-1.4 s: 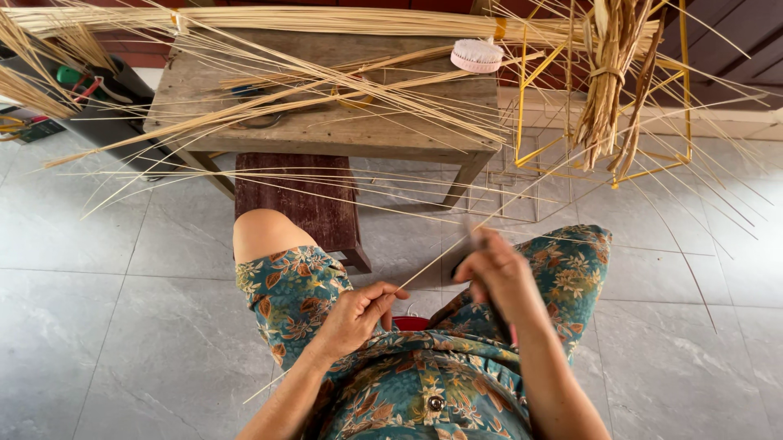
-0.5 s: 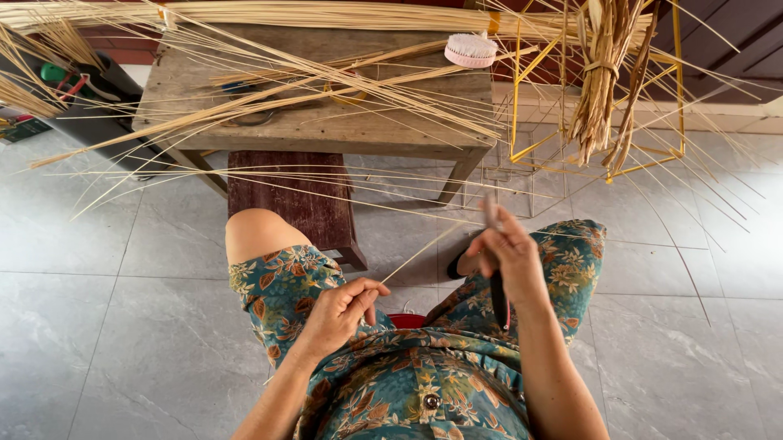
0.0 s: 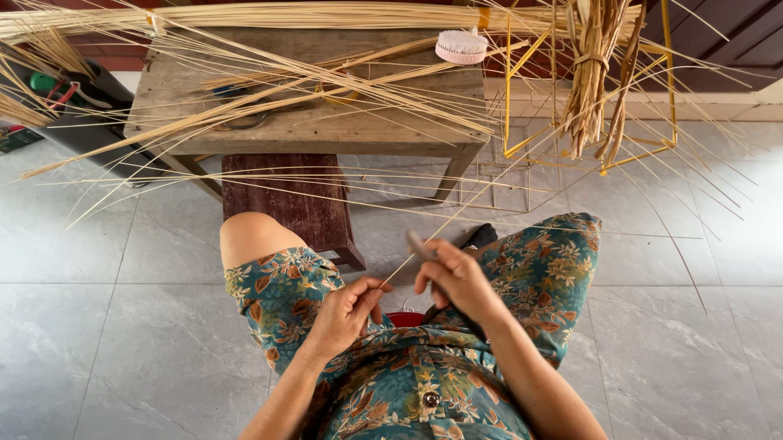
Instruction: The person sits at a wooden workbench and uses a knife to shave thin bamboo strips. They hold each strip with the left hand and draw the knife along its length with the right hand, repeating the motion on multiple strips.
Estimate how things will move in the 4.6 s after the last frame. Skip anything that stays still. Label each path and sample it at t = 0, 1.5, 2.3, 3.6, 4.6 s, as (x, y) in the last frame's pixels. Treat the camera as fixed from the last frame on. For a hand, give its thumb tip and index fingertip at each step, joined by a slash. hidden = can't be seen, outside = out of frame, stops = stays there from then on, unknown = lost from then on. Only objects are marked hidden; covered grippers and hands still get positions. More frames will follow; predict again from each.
knife with black handle: (445, 279) (458, 270) (471, 250) (418, 288) (406, 294)
thin bamboo strip: (458, 214) (462, 200) (469, 199) (478, 186) (491, 168)
left hand: (379, 293)/(391, 291) (372, 290)/(383, 286) (365, 286)/(376, 286) (375, 285)/(381, 278) (374, 282)/(372, 285)
right hand: (427, 264)/(417, 254) (436, 253)/(429, 222) (458, 218)/(446, 205) (398, 272)/(384, 256) (388, 284)/(375, 273)

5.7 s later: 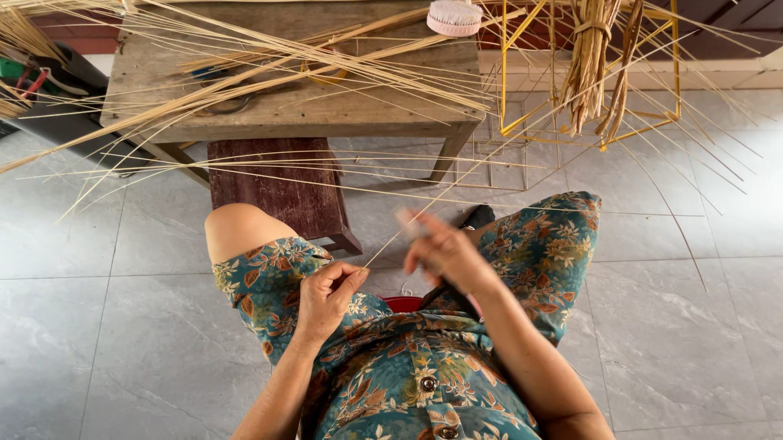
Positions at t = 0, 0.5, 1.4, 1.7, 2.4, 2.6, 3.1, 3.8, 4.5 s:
knife with black handle: (438, 263) (472, 231) (411, 276) (455, 239) (466, 231) (438, 249) (452, 239) (448, 245) (433, 253)
thin bamboo strip: (504, 145) (509, 146) (496, 144) (490, 148) (496, 154) (491, 154) (490, 157) (465, 178) (442, 189)
left hand: (365, 273)/(365, 275) (356, 276)/(358, 279) (354, 272)/(358, 279) (337, 272)/(344, 281) (327, 276)/(334, 288) (334, 277)/(338, 287) (320, 266)/(312, 241) (311, 272)/(321, 266) (331, 272)/(342, 269)
right hand: (415, 242)/(406, 211) (455, 200)/(452, 178) (392, 259)/(377, 236) (441, 203)/(436, 188) (454, 194)/(444, 176) (422, 224)/(412, 203) (440, 207)/(430, 191) (434, 211)/(426, 196) (416, 224)/(405, 214)

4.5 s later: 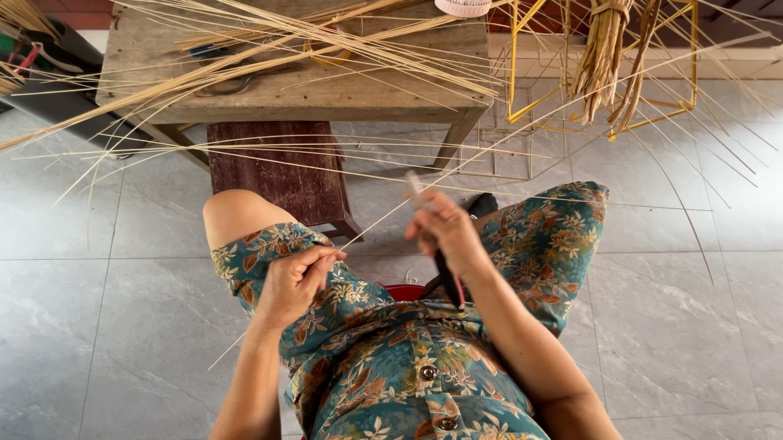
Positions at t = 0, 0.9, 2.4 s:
knife with black handle: (436, 241) (474, 222) (468, 227)
thin bamboo strip: (447, 176) (373, 225) (376, 225)
left hand: (332, 258)/(344, 256) (302, 268)/(311, 268) (326, 259)/(337, 256)
right hand: (419, 212)/(408, 201) (465, 188)/(456, 171) (461, 194)/(452, 173)

